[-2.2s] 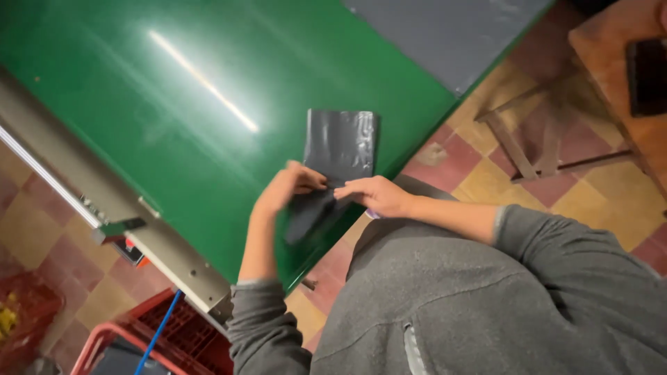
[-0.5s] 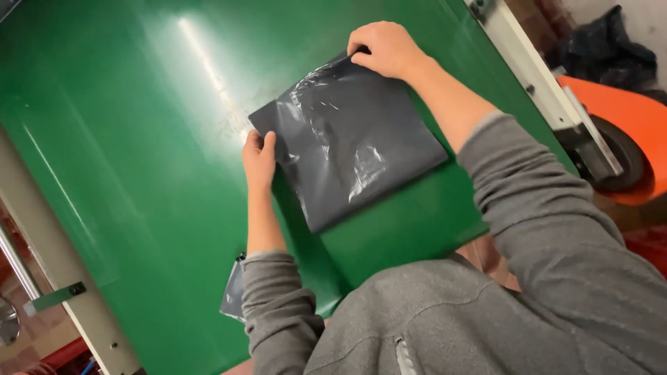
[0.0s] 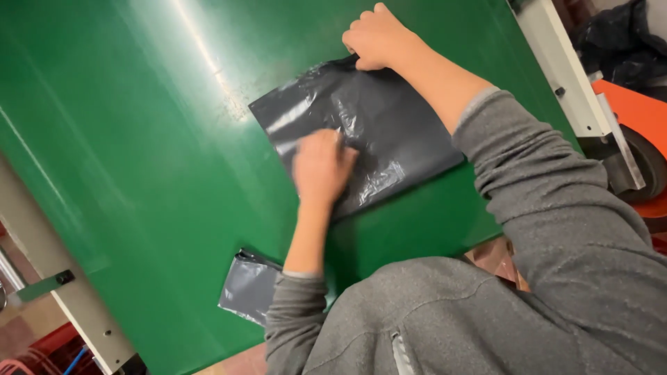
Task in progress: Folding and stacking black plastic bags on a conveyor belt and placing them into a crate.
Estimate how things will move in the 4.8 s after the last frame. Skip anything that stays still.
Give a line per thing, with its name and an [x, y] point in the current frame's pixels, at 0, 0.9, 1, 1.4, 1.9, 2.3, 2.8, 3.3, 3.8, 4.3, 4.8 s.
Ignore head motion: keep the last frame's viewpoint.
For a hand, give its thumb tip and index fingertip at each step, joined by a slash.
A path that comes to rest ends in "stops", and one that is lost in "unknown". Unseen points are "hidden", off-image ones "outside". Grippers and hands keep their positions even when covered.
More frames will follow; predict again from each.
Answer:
black plastic bag: [360, 135] [388, 180] [394, 192] [417, 197] [425, 204] [398, 292] [294, 322] [307, 345] outside outside outside
left hand: [352, 154]/[336, 134] [350, 237]/[350, 234] [367, 253]/[365, 250] [376, 191]/[379, 213] [398, 189]/[382, 190] [372, 315]/[357, 311] [273, 301]/[261, 299] [287, 335]/[272, 329] outside outside outside
right hand: [362, 66]/[359, 51] [420, 222]/[411, 210] [397, 258]/[384, 245] [437, 233]/[439, 234] [443, 214]/[437, 210] [419, 274]/[425, 245] [316, 323]/[317, 298] [312, 328]/[293, 304] outside outside outside

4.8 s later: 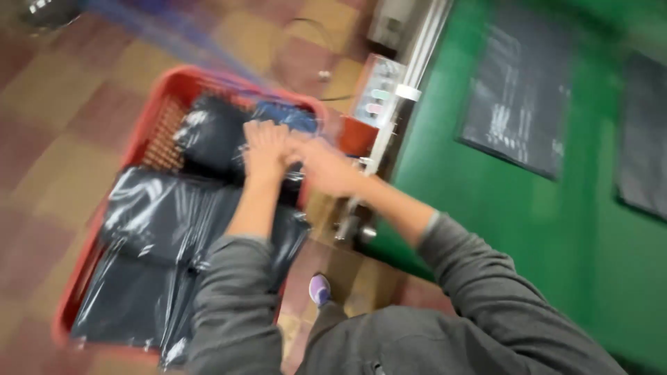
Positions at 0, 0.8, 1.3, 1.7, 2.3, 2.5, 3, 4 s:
black plastic bag: [286, 125] [485, 124] stops
black plastic bag: [519, 92] [576, 203] [573, 217] [619, 250] [565, 218] [571, 213] [588, 224] [563, 241]
left hand: [298, 158]/[282, 130] [460, 259]/[485, 249] [459, 254]/[477, 252] [524, 242]/[525, 234] [559, 144]/[554, 136] [575, 140]/[569, 133] [549, 155]/[553, 177] [492, 235]/[509, 218]
right hand: [307, 172]/[286, 164] [507, 293]/[520, 275] [520, 297]/[524, 282] [599, 308]/[601, 299] [607, 196]/[620, 190] [605, 192]/[627, 180] [626, 219]/[642, 216] [568, 252]/[595, 235]

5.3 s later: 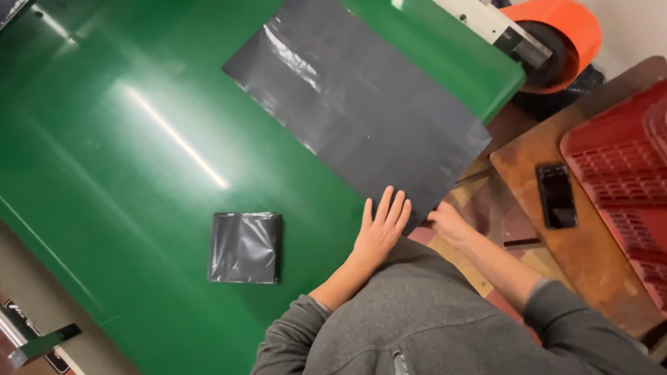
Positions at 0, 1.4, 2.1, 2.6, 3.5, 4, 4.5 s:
black plastic bag: [356, 109] [373, 134] [407, 160] [436, 173] [418, 201] [284, 269] [295, 313]
left hand: [397, 222]/[406, 200] [346, 139]/[322, 129] [391, 212]/[353, 196] [447, 202]/[439, 201] [400, 216]/[384, 215] [257, 261]/[245, 267] [281, 297]/[267, 293]
right hand: [423, 213]/[414, 200] [368, 78]/[361, 59] [459, 157]/[448, 152] [439, 222]/[431, 215] [438, 190]/[440, 169] [306, 262]/[300, 233] [305, 301]/[279, 278]

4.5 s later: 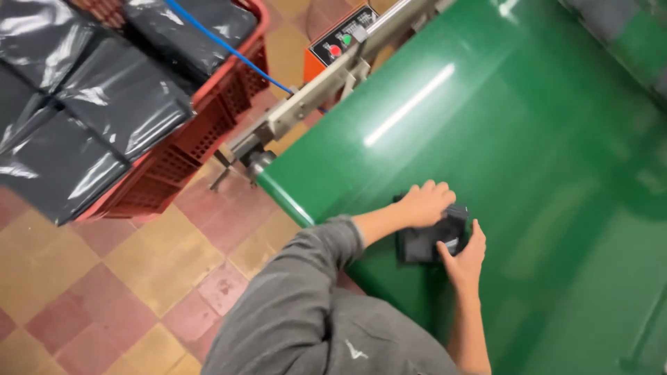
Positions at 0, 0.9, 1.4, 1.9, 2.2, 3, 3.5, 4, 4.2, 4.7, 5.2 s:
black plastic bag: [429, 232] [108, 9] [163, 61] outside outside outside hidden hidden hidden hidden hidden
black plastic bag: hidden hidden [360, 78] [360, 78] [360, 78] [380, 185] [379, 177] [377, 185] [376, 179] [338, 200] [336, 240]
left hand: [444, 218]/[450, 203] outside outside [102, 210]/[98, 199] [269, 235]/[292, 208] [341, 140]/[341, 136] [383, 100]/[382, 94] [393, 114]/[399, 98] [390, 170]/[392, 156] [314, 155]/[322, 142] [281, 257]/[290, 249]
right hand: [440, 243]/[477, 222] [149, 6]/outside [190, 49]/[186, 32] [157, 175]/[146, 161] [310, 251]/[340, 229] [415, 227]/[418, 221] [435, 167]/[451, 161] [417, 176]/[438, 169] [420, 173]/[440, 166] [349, 246]/[354, 242] [286, 259]/[298, 242]

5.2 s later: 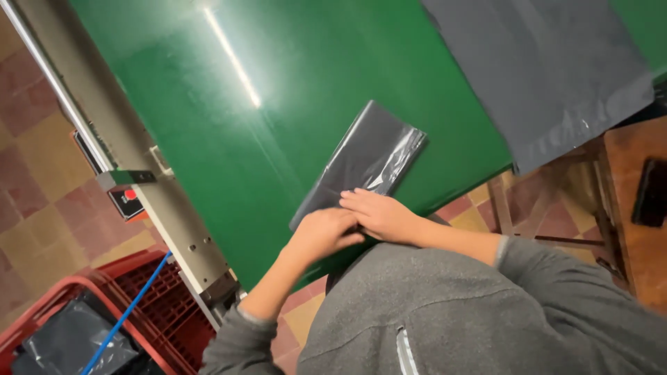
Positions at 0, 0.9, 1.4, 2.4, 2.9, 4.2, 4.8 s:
black plastic bag: [542, 68] [542, 68] [562, 19] [503, 4] [524, 19] [603, 52] [421, 198]
left hand: [356, 232]/[352, 220] [474, 204]/[496, 164] [540, 147]/[559, 129] outside [412, 41]/[443, 32] [579, 38]/[558, 32] [401, 178]/[379, 181]
right hand: [361, 227]/[345, 210] [519, 187]/[509, 171] [659, 106]/outside outside [594, 17]/[590, 10] [611, 66]/[595, 70] [448, 195]/[441, 162]

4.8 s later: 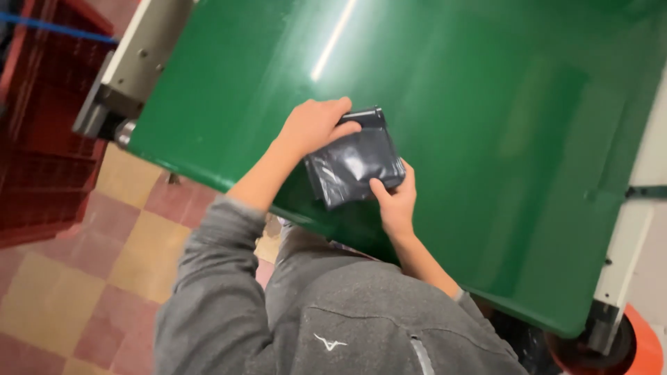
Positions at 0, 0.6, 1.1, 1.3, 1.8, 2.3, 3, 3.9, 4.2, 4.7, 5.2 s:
black plastic bag: [354, 158] [322, 174] [143, 189] outside outside outside outside hidden hidden hidden hidden
black plastic bag: hidden hidden hidden hidden hidden hidden outside [316, 110] [320, 135] [324, 164] [346, 136]
left hand: [359, 126]/[342, 112] [325, 153]/[314, 135] [104, 176]/[90, 164] outside outside outside unknown
right hand: [373, 179]/[394, 154] [334, 189]/[353, 160] [164, 169]/[160, 141] [39, 146]/[17, 121] outside outside [306, 229]/[299, 229] [325, 226]/[339, 216] [330, 272]/[342, 245] [343, 283]/[341, 276] [426, 177]/[430, 172]

